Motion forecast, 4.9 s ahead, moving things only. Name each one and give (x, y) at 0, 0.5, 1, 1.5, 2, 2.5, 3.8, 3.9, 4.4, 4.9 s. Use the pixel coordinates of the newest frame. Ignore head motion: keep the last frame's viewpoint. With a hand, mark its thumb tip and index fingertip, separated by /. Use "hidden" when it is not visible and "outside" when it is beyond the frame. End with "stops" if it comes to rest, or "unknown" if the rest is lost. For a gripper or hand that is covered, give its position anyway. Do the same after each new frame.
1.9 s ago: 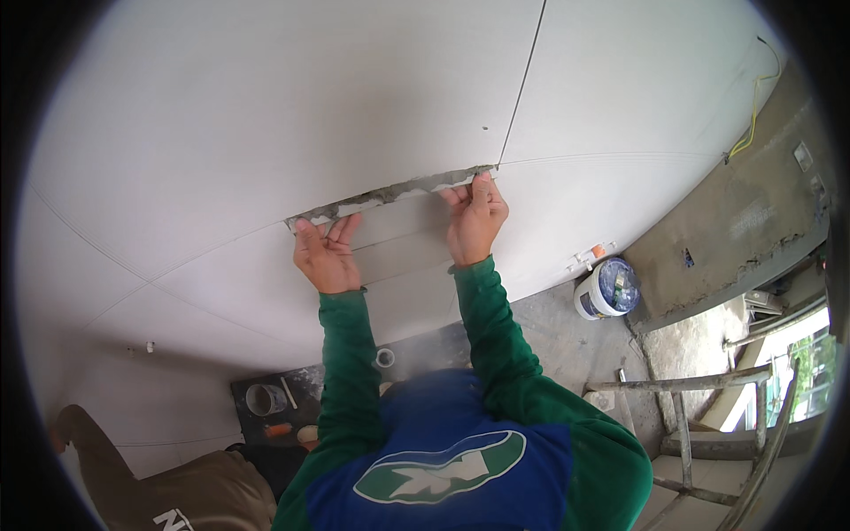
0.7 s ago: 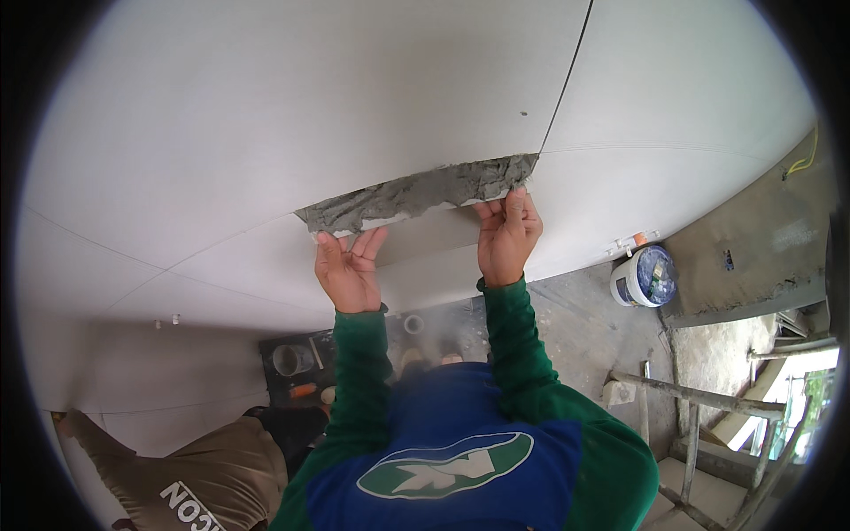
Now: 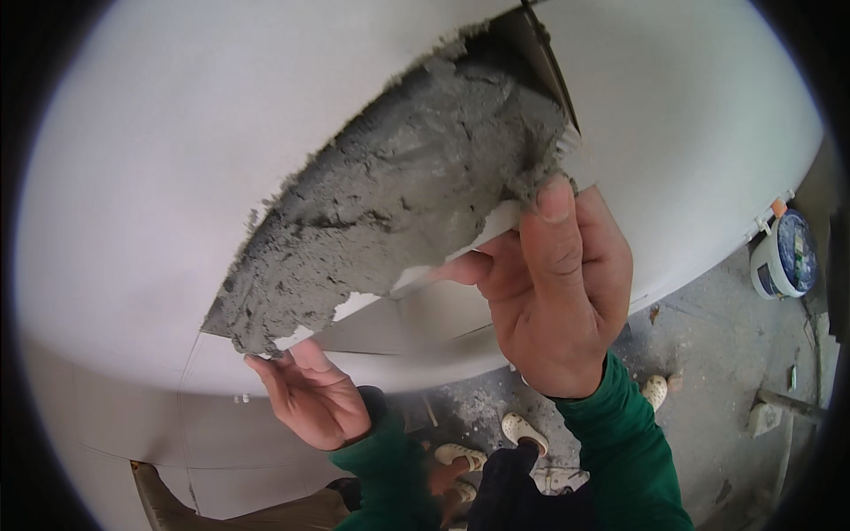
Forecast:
mortar-covered white tile: (385, 199) (356, 214) (327, 245) (306, 267) (315, 251) (308, 272) (349, 247) (332, 267) (330, 241) (321, 245)
left hand: (250, 369)/(252, 331) (254, 367)/(258, 324) (252, 363)/(244, 321) (247, 374)/(278, 366) (241, 362)/(274, 341) (246, 368)/(250, 329) (247, 369)/(256, 325) (254, 368)/(261, 326) (249, 361)/(272, 323) (239, 364)/(258, 325)
right hand: (565, 172)/(504, 205) (590, 178)/(531, 128) (594, 160)/(520, 105) (638, 151)/(581, 106) (619, 121)/(575, 99) (555, 151)/(513, 153) (548, 170)/(484, 183) (578, 165)/(527, 181) (612, 140)/(583, 121) (619, 123)/(565, 109)

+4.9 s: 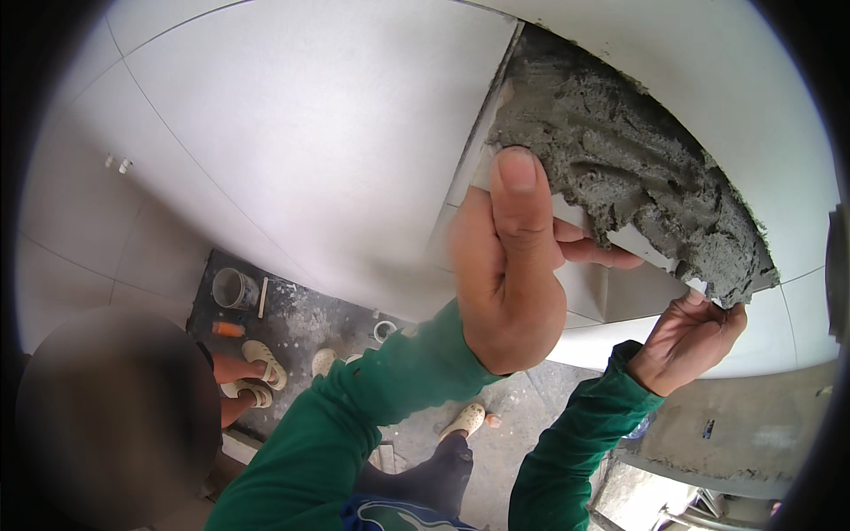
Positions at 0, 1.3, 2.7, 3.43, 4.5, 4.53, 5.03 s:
mortar-covered white tile: (645, 175) (697, 246) (663, 201) (668, 225) (605, 259) (600, 257) (601, 246)
left hand: (514, 140)/(601, 157) (475, 131)/(524, 219) (493, 83)/(549, 69) (439, 151)/(477, 105) (417, 242)/(478, 204) (412, 242)/(474, 204) (449, 229)/(527, 245)
right hand: (743, 304)/(735, 278) (745, 314)/(724, 285) (697, 276)/(682, 262) (711, 297)/(695, 277) (693, 370)/(690, 347) (694, 371)/(691, 349) (697, 364)/(689, 351)

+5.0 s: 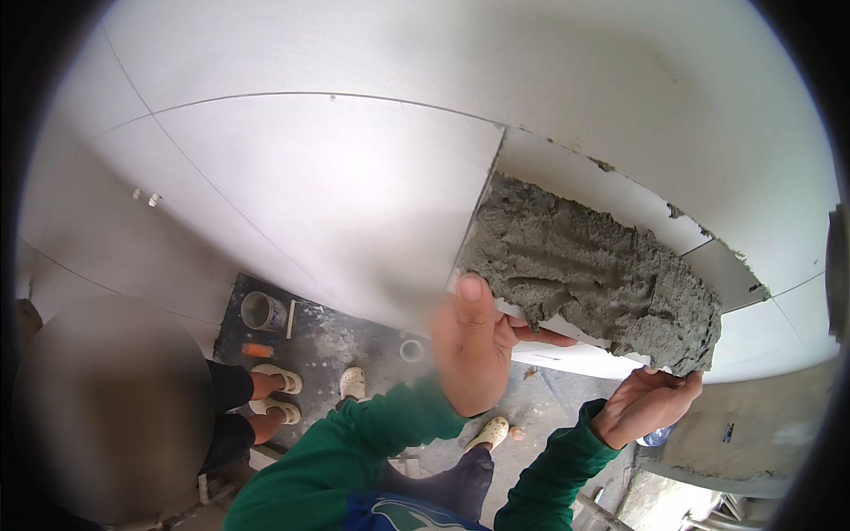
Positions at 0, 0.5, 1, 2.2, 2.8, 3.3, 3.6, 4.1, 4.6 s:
mortar-covered white tile: (598, 275) (605, 282) (603, 279) (627, 294) (633, 282) (638, 279) (643, 275) (612, 267) (607, 250)
left hand: (465, 276)/(529, 283) (476, 286)/(538, 267) (475, 285)/(519, 286) (429, 254)/(456, 229) (434, 254)/(471, 241) (454, 250)/(483, 214) (456, 247)/(488, 206) (441, 249)/(486, 228) (468, 246)/(542, 249)
right hand: (696, 373)/(689, 362) (703, 376)/(694, 364) (695, 376)/(687, 362) (682, 360)/(664, 342) (692, 345)/(665, 348) (690, 334)/(667, 327) (697, 328)/(670, 327) (684, 330)/(674, 320) (690, 332)/(692, 324)

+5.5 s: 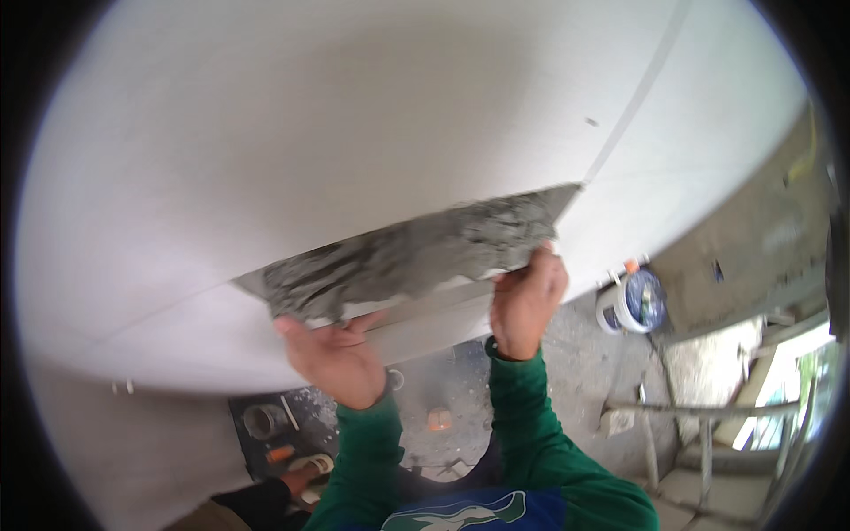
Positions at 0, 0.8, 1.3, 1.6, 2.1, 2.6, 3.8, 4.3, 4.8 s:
mortar-covered white tile: (412, 258) (448, 241) (447, 241) (457, 233) (467, 238) (457, 243) (447, 239) (443, 237) (440, 243)
left hand: (274, 325)/(303, 285) (267, 320)/(294, 280) (267, 321)/(290, 282) (267, 318)/(285, 278) (287, 347)/(296, 301) (285, 336)/(300, 297) (283, 317)/(298, 290) (288, 319)/(308, 289) (282, 319)/(299, 285)
right hand: (532, 252)/(518, 256) (558, 238)/(512, 243) (560, 235)/(514, 237) (559, 230)/(522, 267) (569, 239)/(539, 282) (560, 245)/(524, 284) (547, 238)/(512, 258) (540, 240)/(505, 256) (539, 250)/(509, 275)

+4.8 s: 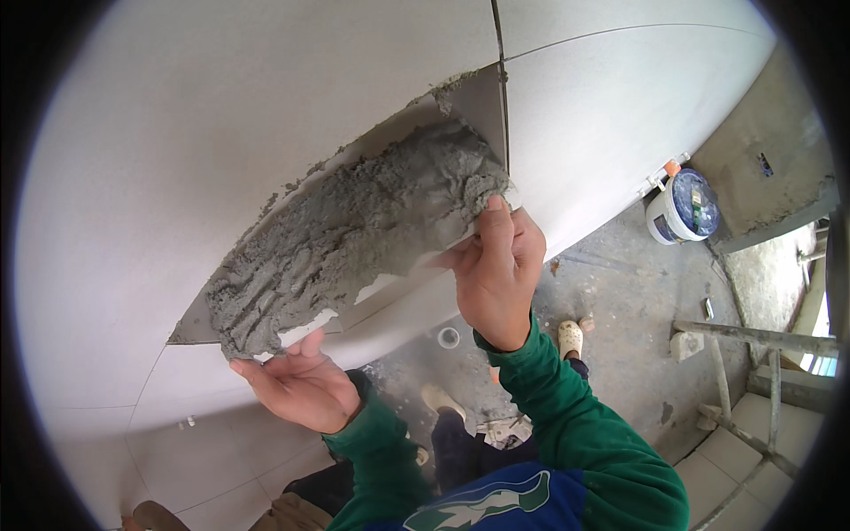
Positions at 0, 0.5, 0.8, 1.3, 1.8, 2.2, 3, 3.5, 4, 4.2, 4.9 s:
mortar-covered white tile: (353, 232) (337, 237) (316, 238) (324, 188) (319, 169) (305, 189) (269, 239) (314, 181) (305, 185) (314, 181) (305, 162)
left hand: (234, 363)/(244, 323) (204, 361)/(210, 306) (188, 353)/(196, 306) (191, 356)/(203, 300) (174, 352)/(190, 305) (186, 356)/(191, 300) (195, 351)/(194, 301) (189, 342)/(196, 296) (189, 341)/(207, 309) (188, 337)/(204, 304) (176, 347)/(201, 305)
right hand: (497, 193)/(466, 239) (484, 192)/(457, 231) (470, 172)/(438, 209) (467, 124)/(421, 172) (459, 105)/(414, 160) (455, 103)/(406, 138) (489, 144)/(454, 90) (455, 102)/(420, 172) (442, 107)/(420, 174) (449, 109)/(424, 175) (422, 118)/(408, 168)

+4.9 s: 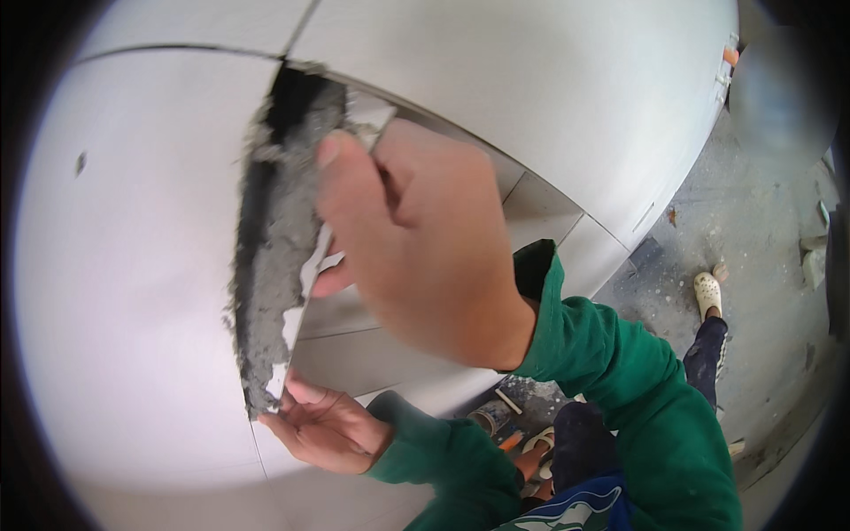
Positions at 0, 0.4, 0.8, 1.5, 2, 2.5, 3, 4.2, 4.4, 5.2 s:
mortar-covered white tile: (290, 239) (261, 237) (266, 249) (286, 237) (282, 247) (344, 301) (338, 306) (291, 336) (288, 335) (288, 327)
left hand: (255, 420)/(271, 381) (253, 418)/(242, 369) (252, 421)/(244, 380) (255, 410)/(253, 370) (260, 410)/(257, 369) (272, 418)/(274, 364) (298, 409)/(303, 365) (260, 436)/(261, 366) (260, 442)/(269, 379) (253, 439)/(273, 376)
right hand: (319, 155)/(353, 213) (320, 182)/(372, 205) (293, 175)/(353, 215) (308, 163)/(364, 207) (326, 204)/(342, 185) (408, 150)/(419, 162) (453, 90)/(383, 84) (339, 56)/(294, 53) (338, 53)/(296, 55) (337, 57)/(311, 58)

